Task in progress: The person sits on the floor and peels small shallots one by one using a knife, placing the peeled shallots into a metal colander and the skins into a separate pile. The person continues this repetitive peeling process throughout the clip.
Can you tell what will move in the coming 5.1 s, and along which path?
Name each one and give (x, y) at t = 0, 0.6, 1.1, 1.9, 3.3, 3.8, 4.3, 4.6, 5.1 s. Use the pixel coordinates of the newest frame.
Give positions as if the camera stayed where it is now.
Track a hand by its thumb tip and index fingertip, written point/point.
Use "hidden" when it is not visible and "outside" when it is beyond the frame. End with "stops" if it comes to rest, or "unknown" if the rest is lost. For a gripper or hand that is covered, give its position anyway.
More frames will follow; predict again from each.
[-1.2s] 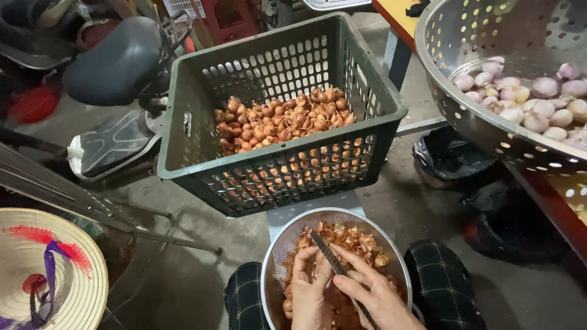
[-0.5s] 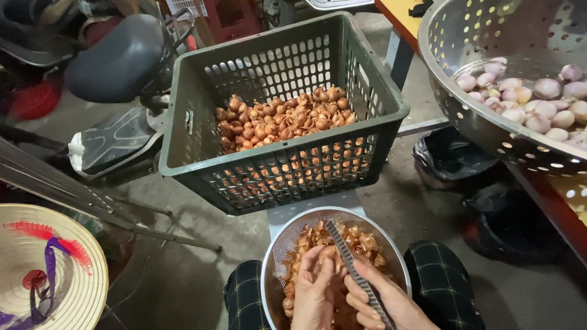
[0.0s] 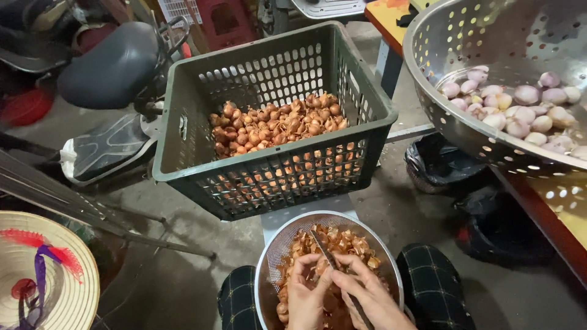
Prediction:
knife with ridged dark blade: (336, 268) (353, 263) (330, 275) (343, 274) (333, 278) (342, 273) (342, 275) (341, 271) (353, 271)
small brown shallot: (324, 266) (335, 283) (307, 260) (313, 261) (311, 265) (317, 271) (321, 265) (322, 262) (315, 264)
left hand: (335, 269)/(322, 258) (338, 284)/(326, 266) (306, 258)/(301, 253) (304, 259)/(307, 254) (316, 267)/(308, 259) (325, 264)/(321, 259) (318, 264)/(318, 260) (319, 263)/(318, 258) (316, 266)/(313, 259)
right hand: (333, 269)/(326, 260) (337, 252)/(337, 255) (331, 271)/(324, 248) (341, 260)/(350, 296) (328, 273)/(318, 250) (339, 264)/(347, 302) (339, 267)/(349, 298) (335, 269)/(335, 279) (345, 265)/(339, 255)

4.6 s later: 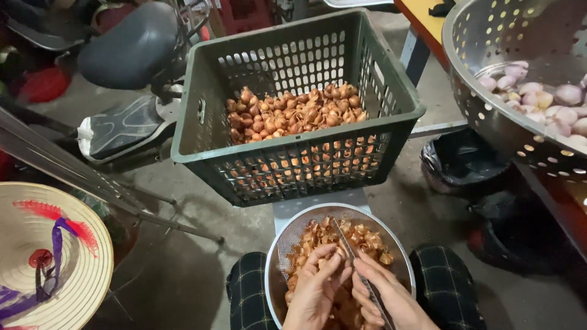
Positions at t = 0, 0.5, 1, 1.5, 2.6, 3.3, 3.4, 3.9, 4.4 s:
knife with ridged dark blade: (358, 265) (370, 266) (349, 268) (360, 267) (349, 268) (349, 269) (353, 269) stops
right hand: (351, 262)/(351, 272) (362, 259)/(356, 249) (348, 267)/(340, 245) (359, 257)/(354, 272) (348, 267)/(339, 247) (351, 268)/(340, 251) (353, 265)/(347, 257) (352, 264)/(347, 260) (355, 263)/(362, 284)

